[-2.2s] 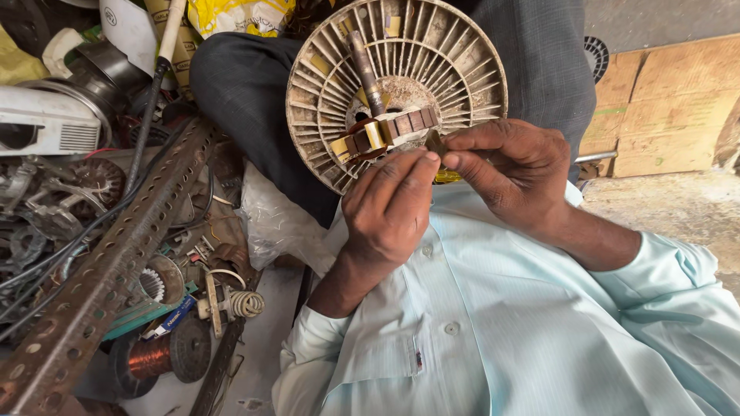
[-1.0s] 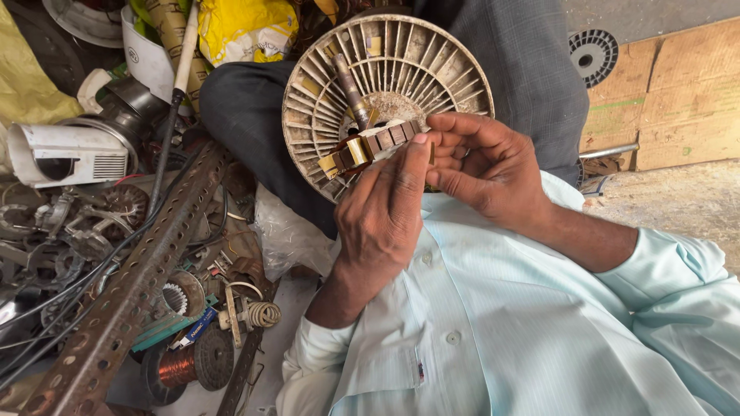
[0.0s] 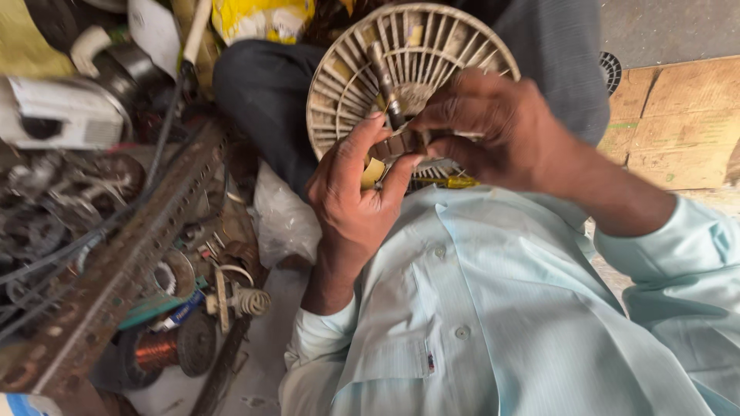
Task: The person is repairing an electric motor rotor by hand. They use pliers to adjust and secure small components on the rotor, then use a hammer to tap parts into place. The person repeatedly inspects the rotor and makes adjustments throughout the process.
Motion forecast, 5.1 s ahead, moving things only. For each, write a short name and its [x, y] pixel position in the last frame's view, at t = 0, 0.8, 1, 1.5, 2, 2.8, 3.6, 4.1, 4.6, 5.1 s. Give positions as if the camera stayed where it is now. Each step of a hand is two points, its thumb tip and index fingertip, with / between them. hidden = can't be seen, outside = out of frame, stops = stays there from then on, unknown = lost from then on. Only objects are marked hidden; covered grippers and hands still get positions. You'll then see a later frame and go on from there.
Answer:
motor rotor with steel shaft: [401, 141] [381, 137] [391, 104] [467, 112] [476, 107] [402, 109] [388, 66] [470, 113] [452, 121] [397, 145]
yellow insulation strip: [441, 120] [423, 124] hidden hidden hidden [449, 110] hidden hidden hidden [418, 141]
yellow insulation strip: [372, 172] [351, 152] hidden hidden hidden hidden hidden hidden hidden hidden
left hand: [416, 150]/[377, 109] [352, 153]/[338, 138] [413, 138]/[413, 130] [437, 127]/[411, 135] [445, 122]/[419, 132] [412, 140]/[387, 72] [431, 129]/[405, 138] [445, 112]/[421, 128] [439, 138]/[423, 130] [425, 150]/[404, 107]
right hand: [434, 151]/[423, 120] [432, 154]/[426, 111] [442, 138]/[436, 101] [446, 147]/[435, 106] [449, 149]/[436, 102] [456, 146]/[445, 107] [442, 152]/[440, 115] [441, 147]/[439, 118] [443, 152]/[442, 105] [438, 163]/[434, 139]

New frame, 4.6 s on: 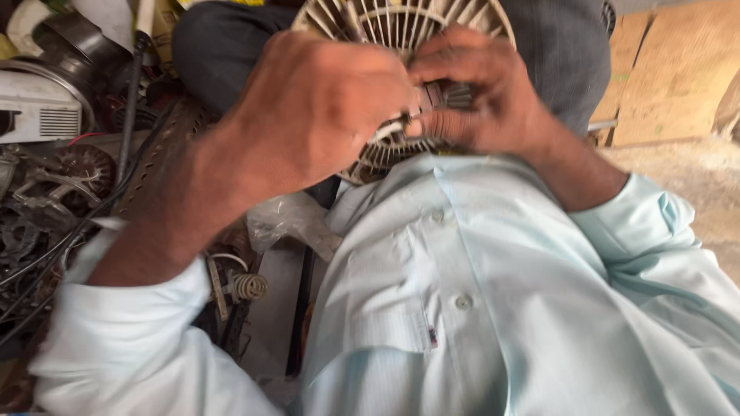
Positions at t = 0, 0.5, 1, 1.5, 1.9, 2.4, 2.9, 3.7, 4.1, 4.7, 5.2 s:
motor rotor with steel shaft: [425, 99] [370, 125] [374, 125] [367, 120] [376, 127] [384, 126] [385, 128] [363, 140] [361, 121] stops
yellow insulation strip: hidden [402, 109] [402, 107] hidden hidden hidden hidden hidden [425, 75] stops
yellow insulation strip: hidden hidden hidden hidden hidden [403, 135] [394, 132] [323, 193] [389, 181] [375, 150] [366, 141]
left hand: [412, 119]/[395, 111] [398, 133]/[372, 85] [400, 133]/[375, 83] [403, 137]/[395, 101] [402, 150]/[387, 136] [406, 154]/[393, 121] [403, 156]/[390, 142] [303, 186]/[287, 157] [381, 201]/[360, 175] [366, 162]/[348, 160] [382, 156]/[340, 143]
right hand: [418, 135]/[414, 82] [413, 147]/[407, 120] [411, 145]/[406, 118] [414, 144]/[409, 121] [419, 142]/[410, 93] [424, 134]/[407, 83] [417, 140]/[416, 125] [406, 162]/[399, 134] [410, 182]/[402, 168] [403, 146]/[406, 134] [384, 154]/[377, 129]

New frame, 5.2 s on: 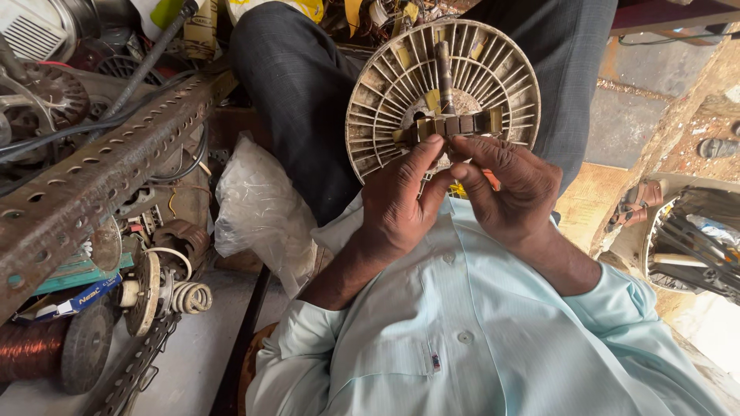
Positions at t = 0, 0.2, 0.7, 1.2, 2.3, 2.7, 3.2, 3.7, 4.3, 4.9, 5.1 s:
motor rotor with steel shaft: [450, 125] [450, 127] [458, 125] [464, 122] [488, 113] [491, 118] [455, 130] [447, 125] [459, 120] [459, 130] [464, 117]
yellow insulation strip: [494, 120] [494, 120] [494, 120] [494, 120] [494, 120] [494, 120] [494, 120] [494, 120] [494, 120] [480, 129] [486, 114]
yellow insulation strip: [446, 148] [448, 144] [445, 136] [446, 125] hidden hidden [434, 127] [428, 131] hidden hidden hidden
left hand: [448, 168]/[433, 139] [437, 155]/[434, 138] [440, 152]/[431, 135] [430, 137]/[399, 65] [468, 121]/[474, 113] [465, 126]/[452, 129] [456, 145]/[430, 76] [450, 147]/[438, 82] [453, 136]/[457, 122] [450, 148]/[465, 130] [456, 137]/[473, 122]
right hand: [454, 165]/[463, 140] [450, 168]/[466, 133] [450, 153]/[470, 115] [462, 150]/[466, 82] [457, 137]/[479, 78] [464, 140]/[476, 86] [467, 141]/[459, 119] [458, 148]/[459, 124] [489, 140]/[506, 112] [485, 142]/[491, 125] [490, 132]/[500, 115]

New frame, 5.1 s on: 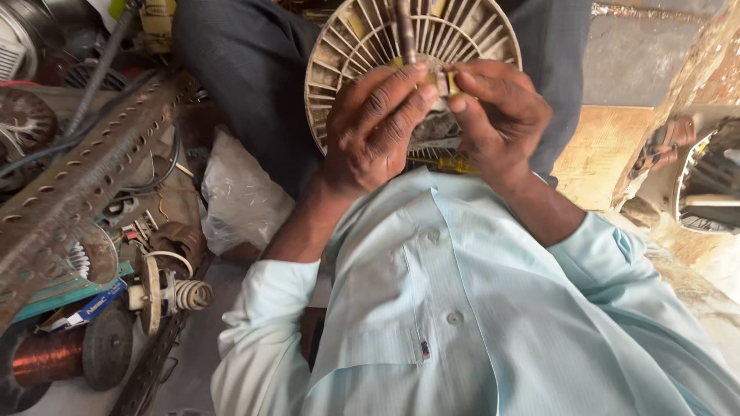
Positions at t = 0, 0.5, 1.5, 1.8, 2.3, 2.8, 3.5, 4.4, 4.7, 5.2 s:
motor rotor with steel shaft: [428, 90] [424, 94] [421, 98] [421, 93] [451, 85] [451, 85] [434, 107] [420, 100] [420, 105] [419, 108]
yellow insulation strip: [452, 83] [472, 92] [472, 92] [472, 92] [472, 92] [472, 92] [472, 92] [472, 92] hidden hidden
yellow insulation strip: hidden [405, 98] [405, 98] [405, 98] [405, 98] [405, 98] [405, 98] [405, 98] [410, 102] [419, 108]
left hand: [421, 113]/[430, 95] [387, 140]/[387, 124] [440, 48]/[424, 43] [431, 56]/[425, 47] [435, 86]/[410, 80] [427, 115]/[416, 119] [449, 148]/[444, 140] [419, 143]/[412, 132] [404, 134]/[398, 104] [417, 119]/[410, 112]
right hand: [458, 103]/[465, 82] [481, 60]/[459, 22] [482, 5]/outside [497, 157]/[466, 144] [487, 19]/[485, 4] [458, 30]/[445, 13] [465, 47]/[464, 38] [452, 7]/[446, 1] [455, 84]/[464, 37] [433, 133]/[432, 113]

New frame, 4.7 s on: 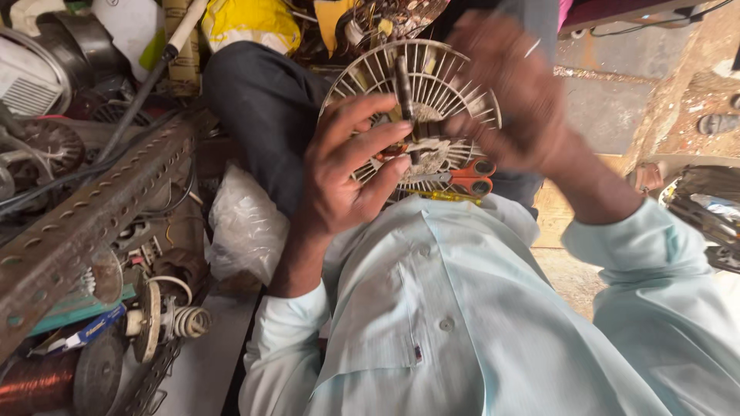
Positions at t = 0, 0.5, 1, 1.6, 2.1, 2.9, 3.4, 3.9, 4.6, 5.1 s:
motor rotor with steel shaft: [414, 131] [413, 134] [414, 135] [422, 132] [416, 135] [442, 119] [410, 136] [405, 123] [405, 123] [413, 133]
left hand: [400, 156]/[395, 129] [411, 144]/[405, 137] [406, 145]/[411, 135] [424, 145]/[426, 130] [414, 150]/[416, 134] [430, 137]/[432, 129] [442, 103]/[428, 89] [418, 115]/[403, 106] [474, 144]/[474, 135] [410, 85]/[412, 79]
right hand: [444, 113]/[450, 74] [425, 156]/[425, 138] [418, 155]/[419, 138] [445, 141]/[453, 122] [445, 108]/[425, 101] [490, 203]/[465, 188] [488, 109]/[488, 95] [450, 60]/[433, 40] [522, 57]/[523, 56] [468, 214]/[458, 206]

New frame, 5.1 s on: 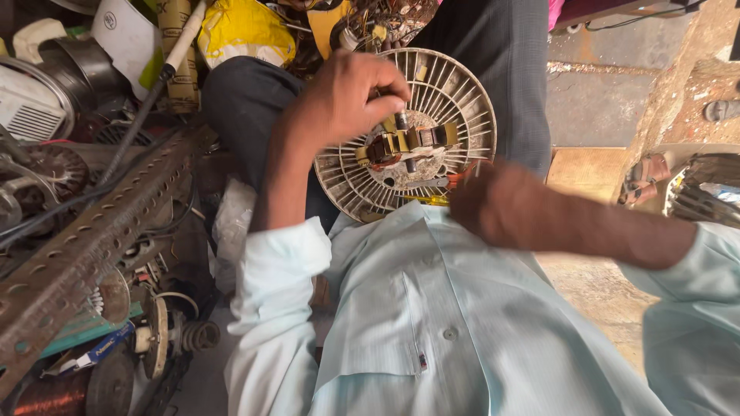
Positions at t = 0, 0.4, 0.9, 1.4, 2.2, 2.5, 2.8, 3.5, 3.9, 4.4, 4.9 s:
motor rotor with steel shaft: [406, 142] [429, 138] [429, 138] [429, 138] [429, 138] [429, 138] [429, 138] [429, 138] [428, 136] [414, 150] [408, 144]
left hand: [406, 90]/[408, 84] [435, 202]/[440, 192] [435, 132]/[417, 130] [426, 202]/[435, 187] [409, 187]/[415, 178] [420, 184]/[418, 179] [423, 175]/[417, 171] [414, 132]/[402, 127] [445, 183]/[436, 175] [416, 130]/[409, 121] [402, 167]/[393, 134]
right hand: [468, 217]/[458, 209] [479, 182]/[465, 160] [461, 68]/[461, 63] [475, 195]/[469, 179] [484, 180]/[474, 164] [496, 158]/[499, 143] [429, 72]/[426, 60] [434, 67]/[421, 54] [466, 104]/[462, 102] [480, 202]/[470, 199] [485, 76]/[476, 73]

